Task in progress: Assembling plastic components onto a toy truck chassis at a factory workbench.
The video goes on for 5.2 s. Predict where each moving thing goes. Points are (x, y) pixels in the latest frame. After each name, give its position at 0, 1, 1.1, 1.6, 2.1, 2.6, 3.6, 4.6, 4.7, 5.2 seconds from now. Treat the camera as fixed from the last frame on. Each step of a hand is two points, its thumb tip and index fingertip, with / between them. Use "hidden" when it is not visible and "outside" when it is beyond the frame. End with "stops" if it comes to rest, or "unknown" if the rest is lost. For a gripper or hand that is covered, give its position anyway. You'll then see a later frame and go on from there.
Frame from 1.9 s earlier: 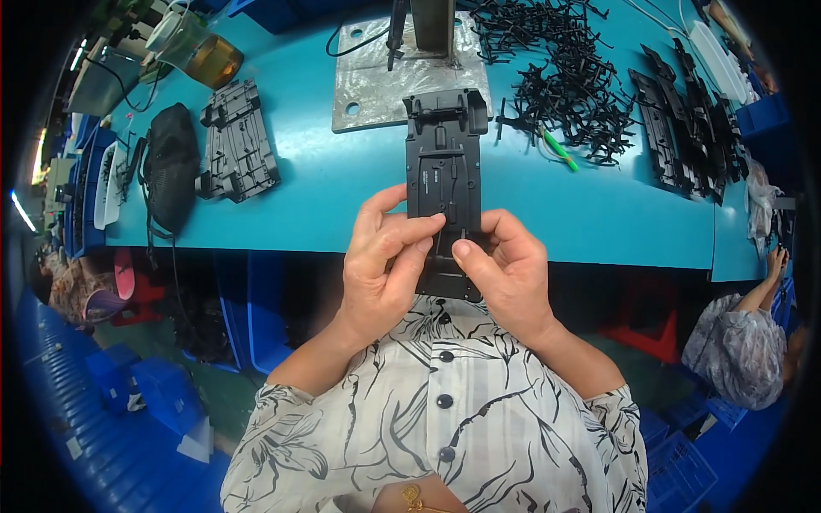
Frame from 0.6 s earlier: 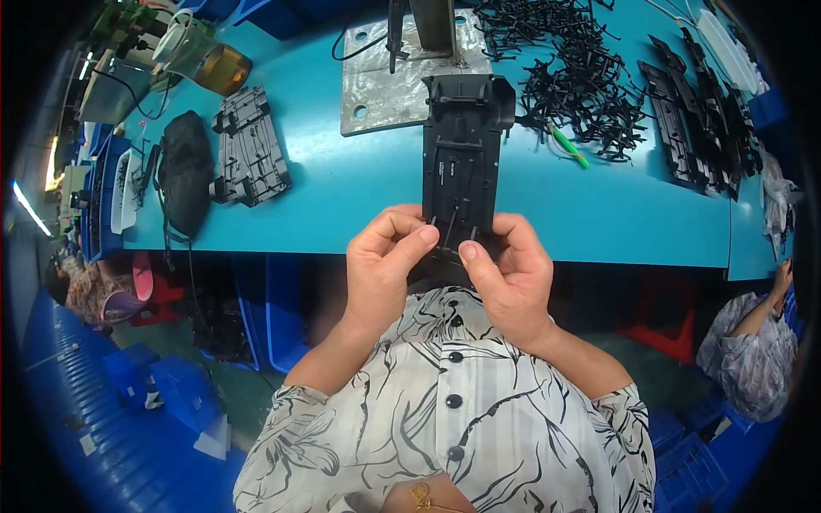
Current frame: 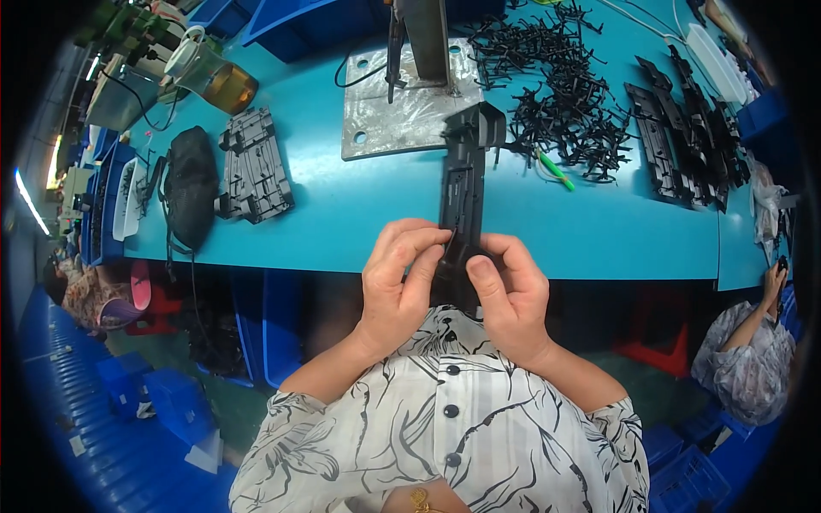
black plastic toy truck chassis: (463, 199) (465, 196) (462, 188) (452, 156) (439, 127) (431, 118) stops
left hand: (438, 254)/(440, 238) (409, 203)/(434, 200) (402, 190)/(425, 191) (372, 152)/(412, 158) (364, 111)/(405, 125) (361, 97)/(401, 107) (359, 93)/(395, 103) stops
right hand: (474, 265)/(474, 244) (477, 211)/(464, 209) (469, 209)/(454, 204) (452, 179)/(438, 170) (438, 142)/(430, 149) (426, 137)/(414, 131) (423, 135)/(417, 131) stops

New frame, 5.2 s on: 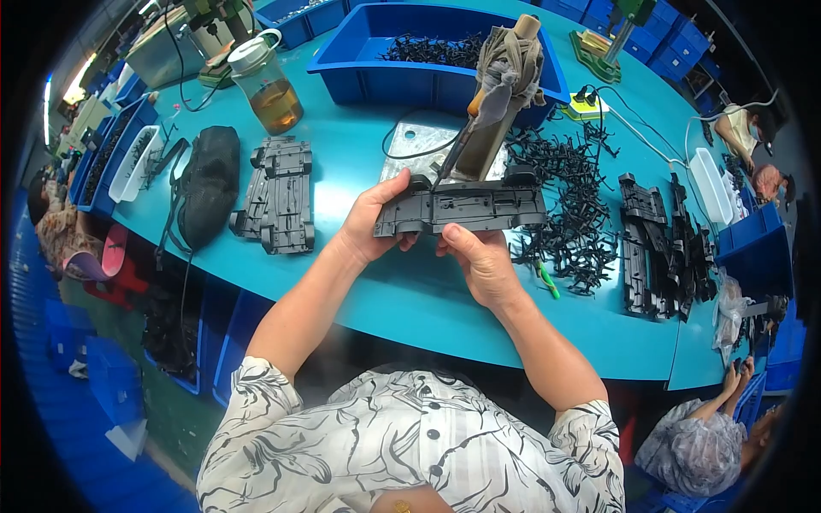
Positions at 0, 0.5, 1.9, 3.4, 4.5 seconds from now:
left hand: (401, 167)/(429, 190) (399, 167)/(424, 188) (403, 160)/(425, 174) (404, 154)/(422, 177) (408, 151)/(430, 173)
right hand: (448, 229)/(444, 221) (447, 227)/(443, 219) (440, 221)/(439, 213) (442, 214)/(439, 212) (450, 209)/(439, 209)

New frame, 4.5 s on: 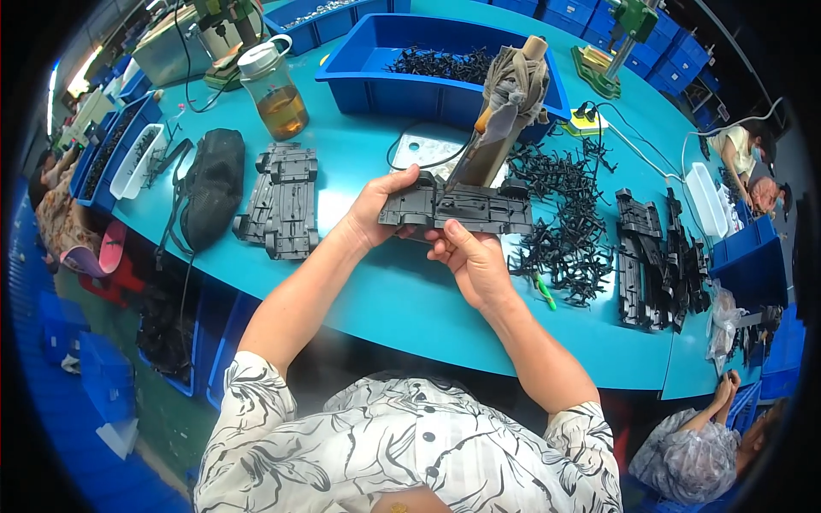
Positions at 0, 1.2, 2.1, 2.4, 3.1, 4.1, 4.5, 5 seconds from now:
black plastic toy truck chassis: (457, 208) (459, 200) (459, 202) (459, 202) (458, 201) (460, 204) (458, 243) (457, 335)
left hand: (412, 163)/(433, 185) (416, 158)/(431, 181) (415, 160)/(430, 181) (415, 159)/(430, 181) (413, 160)/(430, 182) (418, 164)/(434, 189) (414, 207)/(432, 233) (437, 246)/(462, 252)

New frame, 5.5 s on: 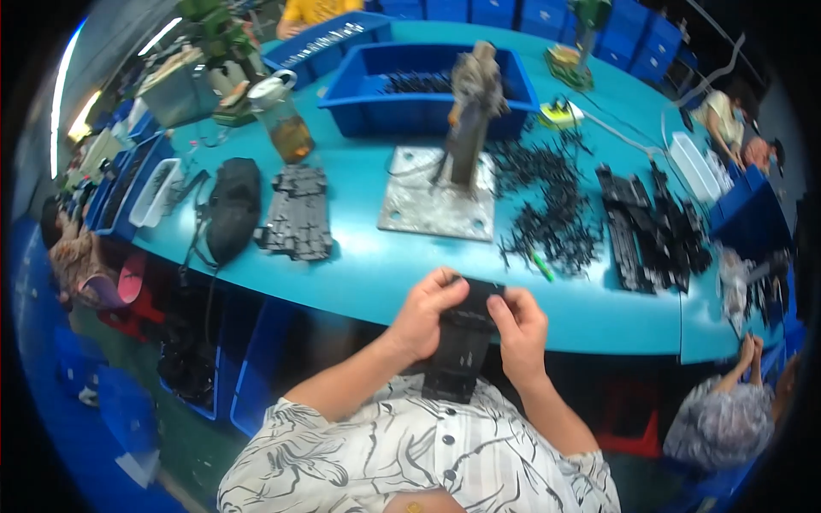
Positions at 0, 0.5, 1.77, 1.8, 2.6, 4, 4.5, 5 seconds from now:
black plastic toy truck chassis: (462, 340) (471, 346) (467, 353) (468, 353) (471, 354) (477, 307) (476, 326) (463, 320)
left hand: (464, 283)/(469, 281) (474, 297)/(472, 302) (460, 312)/(457, 309) (460, 313)/(458, 310) (466, 319)/(463, 314) (456, 290)/(461, 267) (449, 275)/(466, 268) (449, 289)/(456, 271)
right hand: (496, 302)/(496, 301) (505, 312)/(513, 316) (498, 322)/(499, 326) (497, 322)/(498, 326) (508, 334)/(500, 325) (462, 315)/(488, 279) (515, 283)/(484, 284) (495, 288)/(484, 283)

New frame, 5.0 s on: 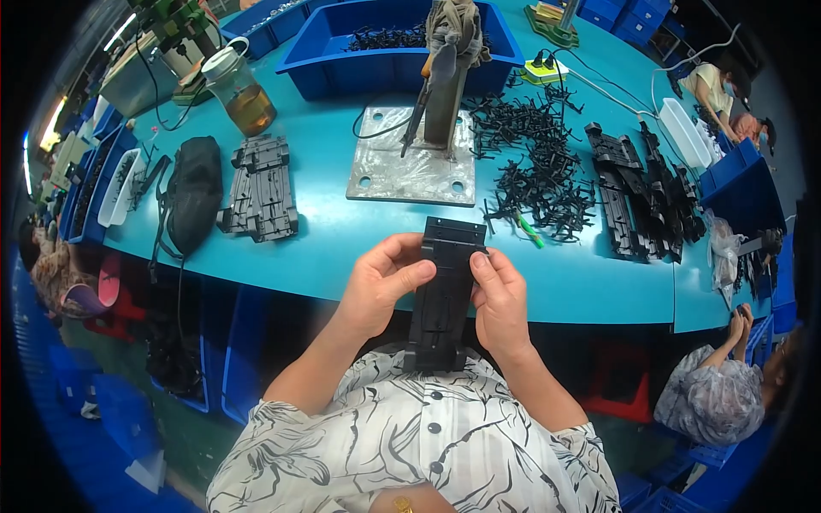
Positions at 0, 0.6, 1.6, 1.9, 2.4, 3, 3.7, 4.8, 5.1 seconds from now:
black plastic toy truck chassis: (444, 295) (424, 289) (391, 233) (389, 230) (384, 230) stops
left hand: (427, 262)/(432, 241) (401, 234)/(415, 225) (388, 164)/(403, 168) (390, 162)/(397, 171) (386, 162)/(398, 171) (381, 161)/(404, 167) (381, 158)/(395, 170) (378, 167)/(388, 172) (373, 169)/(385, 173)
right hand: (477, 257)/(464, 251) (463, 242)/(452, 241) (435, 181)/(426, 181) (436, 184)/(427, 177) (432, 184)/(424, 177) (427, 183)/(421, 174) (428, 183)/(421, 175) (424, 190)/(422, 183) (419, 192)/(418, 184)

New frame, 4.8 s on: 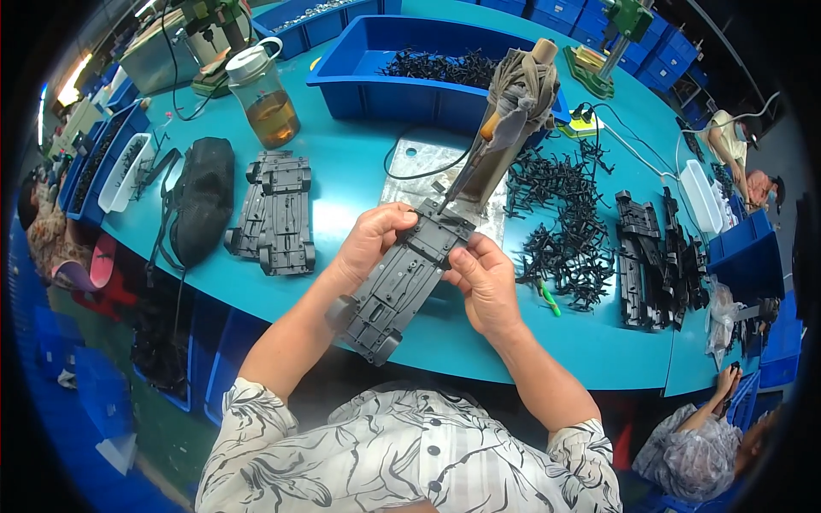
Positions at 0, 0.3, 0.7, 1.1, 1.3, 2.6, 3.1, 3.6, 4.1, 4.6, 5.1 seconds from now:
black plastic toy truck chassis: (402, 282) (401, 281) (390, 277) (391, 275) (389, 275) (379, 269) (381, 270) (381, 268) (379, 269) (378, 268) (383, 277)
left hand: (409, 215)/(417, 220) (403, 216)/(414, 221) (392, 211)/(406, 214) (392, 209)/(401, 215) (390, 210)/(401, 214) (391, 196)/(422, 205) (390, 198)/(417, 211) (389, 195)/(416, 206) (386, 197)/(417, 208) (386, 197)/(415, 208) (380, 211)/(389, 215)
right hand: (455, 249)/(451, 238) (449, 251)/(447, 239) (434, 238)/(433, 228) (435, 239)/(437, 229) (434, 238)/(436, 228) (439, 229)/(430, 224) (436, 234)/(432, 227) (434, 228)/(429, 221) (433, 231)/(431, 226) (430, 230)/(428, 224) (426, 243)/(422, 236)

